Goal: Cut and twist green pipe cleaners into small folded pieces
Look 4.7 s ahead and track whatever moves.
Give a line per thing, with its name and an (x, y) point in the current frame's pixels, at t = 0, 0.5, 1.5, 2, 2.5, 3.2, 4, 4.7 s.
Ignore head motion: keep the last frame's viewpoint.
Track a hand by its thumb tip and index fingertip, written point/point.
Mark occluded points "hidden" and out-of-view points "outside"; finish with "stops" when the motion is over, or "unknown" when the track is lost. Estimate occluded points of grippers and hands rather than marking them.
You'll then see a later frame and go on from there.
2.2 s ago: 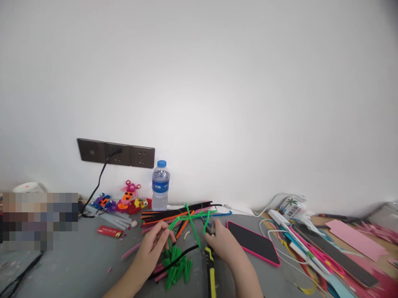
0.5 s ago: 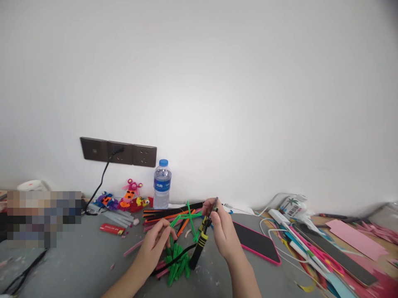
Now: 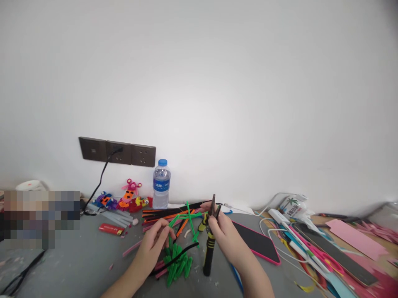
yellow and black pliers: (211, 232) (218, 226) (220, 223) (211, 216) (192, 247) (186, 249) (186, 244) (185, 241)
green pipe cleaner: (173, 221) (170, 218) (170, 219) (169, 219) (164, 216) (162, 213) (165, 215) (167, 216)
left hand: (170, 225)/(171, 235) (166, 222)/(169, 233) (165, 222)/(168, 233) (165, 221)/(168, 231) (162, 219)/(164, 228) (160, 217)/(162, 226) (163, 220)/(166, 229) (164, 221)/(166, 231)
right hand: (209, 214)/(201, 209) (212, 201)/(205, 216) (213, 200)/(210, 207) (204, 213)/(203, 211) (193, 244)/(186, 263) (178, 245)/(180, 267) (180, 237)/(178, 257) (178, 232)/(177, 253)

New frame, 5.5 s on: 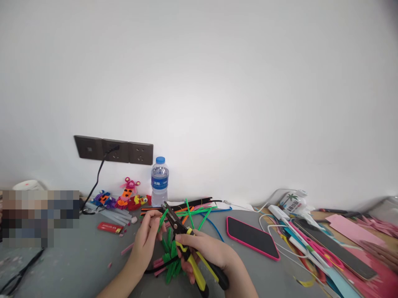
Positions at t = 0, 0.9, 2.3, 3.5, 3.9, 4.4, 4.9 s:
yellow and black pliers: (185, 242) (176, 244) (184, 245) (188, 238) (213, 226) (211, 248) (206, 250)
left hand: (160, 217)/(164, 220) (161, 219)/(162, 236) (163, 221)/(159, 238) (160, 218)/(162, 228) (165, 219)/(166, 222) (162, 217)/(165, 218) (165, 218)/(166, 224)
right hand: (176, 237)/(179, 255) (171, 233)/(172, 261) (170, 251)/(180, 262) (177, 235)/(182, 248) (202, 214)/(199, 225) (198, 235)/(207, 243) (205, 239)/(209, 244)

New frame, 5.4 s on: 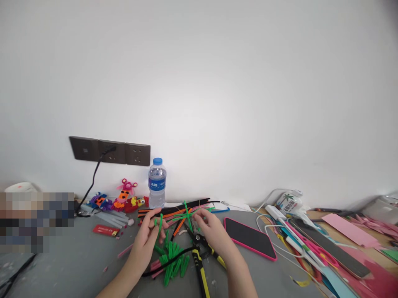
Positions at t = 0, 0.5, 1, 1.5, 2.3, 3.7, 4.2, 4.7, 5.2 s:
green pipe cleaner: (160, 223) (157, 226) (154, 231) (152, 236) (147, 246) (149, 251) stops
green pipe cleaner: (188, 218) (190, 213) (201, 201) (174, 216) (163, 225) (161, 225) (161, 227) (162, 222) (166, 213)
left hand: (161, 222)/(161, 210) (159, 230)/(165, 222) (160, 221)/(163, 228) (170, 229)/(167, 221) (158, 217)/(158, 218) (165, 223)/(163, 232) (164, 221)/(162, 229) (161, 217)/(159, 225) (161, 219)/(161, 230)
right hand: (196, 216)/(194, 223) (195, 216)/(187, 216) (202, 199)/(207, 194) (175, 211)/(178, 213) (171, 214)/(174, 219) (161, 230)/(167, 232) (162, 230)/(168, 231) (161, 228)/(162, 222) (166, 214)/(168, 209)

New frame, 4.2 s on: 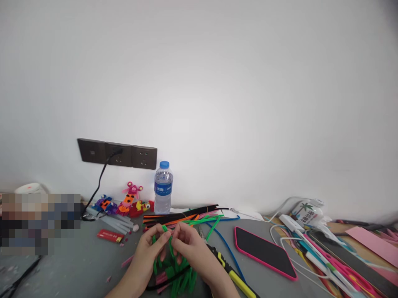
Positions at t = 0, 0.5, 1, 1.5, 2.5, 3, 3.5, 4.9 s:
yellow and black pliers: (223, 266) (223, 266) (223, 266) (223, 266) (223, 266) (223, 266) (223, 266) (209, 264)
green pipe cleaner: (155, 262) (154, 264) (155, 266) (158, 273) (159, 279) (158, 281) hidden hidden
green pipe cleaner: (169, 238) (169, 232) (175, 223) (178, 229) (174, 233) (174, 235) (175, 231) (173, 229)
left hand: (171, 229)/(168, 238) (167, 225)/(165, 233) (167, 226)/(167, 238) (174, 235)/(178, 250) (170, 237)/(161, 262) (170, 240)/(161, 264) (175, 236)/(179, 245) (173, 234)/(176, 242)
right hand: (169, 239)/(174, 240) (167, 236)/(169, 230) (174, 222)/(175, 216) (177, 222)/(175, 218) (172, 230)/(171, 228) (173, 231)/(177, 233) (176, 223)/(175, 226) (206, 254)/(209, 247)

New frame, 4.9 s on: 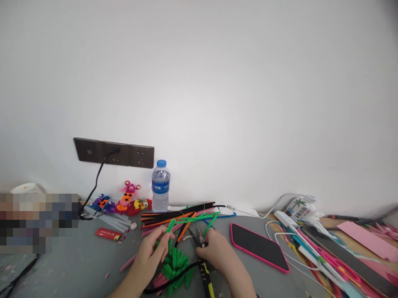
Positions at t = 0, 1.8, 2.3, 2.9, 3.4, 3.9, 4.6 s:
yellow and black pliers: (205, 259) (224, 242) (210, 232) (230, 212) (213, 227) (182, 253) (180, 252)
green pipe cleaner: (170, 226) (170, 226) (171, 226) (171, 226) (168, 223) (161, 218) (162, 219)
left hand: (170, 231)/(173, 239) (170, 232)/(173, 240) (170, 232)/(173, 241) (170, 231)/(174, 239) (169, 228)/(175, 227) (162, 224)/(166, 217) (161, 224)/(163, 217)
right hand: (203, 250)/(206, 243) (210, 240)/(212, 225) (196, 235)/(200, 220) (226, 200)/(221, 205) (218, 205)/(199, 218) (177, 237)/(170, 268) (175, 233)/(165, 263)

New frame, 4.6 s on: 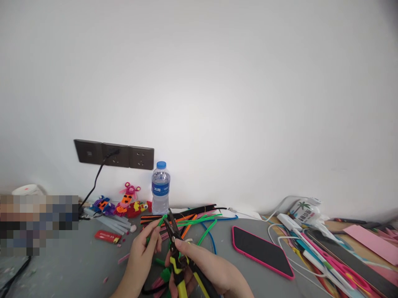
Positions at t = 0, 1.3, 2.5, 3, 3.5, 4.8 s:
yellow and black pliers: (180, 256) (176, 252) (169, 245) (168, 242) (166, 238) (199, 225)
green pipe cleaner: (162, 221) (164, 223) (158, 221) (157, 221) (157, 219) (153, 223)
left hand: (161, 227)/(163, 219) (162, 232)/(165, 223) (160, 228)/(165, 223) (159, 228)/(163, 223) (159, 228)/(164, 225) (161, 226)/(165, 228)
right hand: (175, 236)/(164, 267) (170, 235)/(161, 257) (159, 246)/(154, 244) unknown

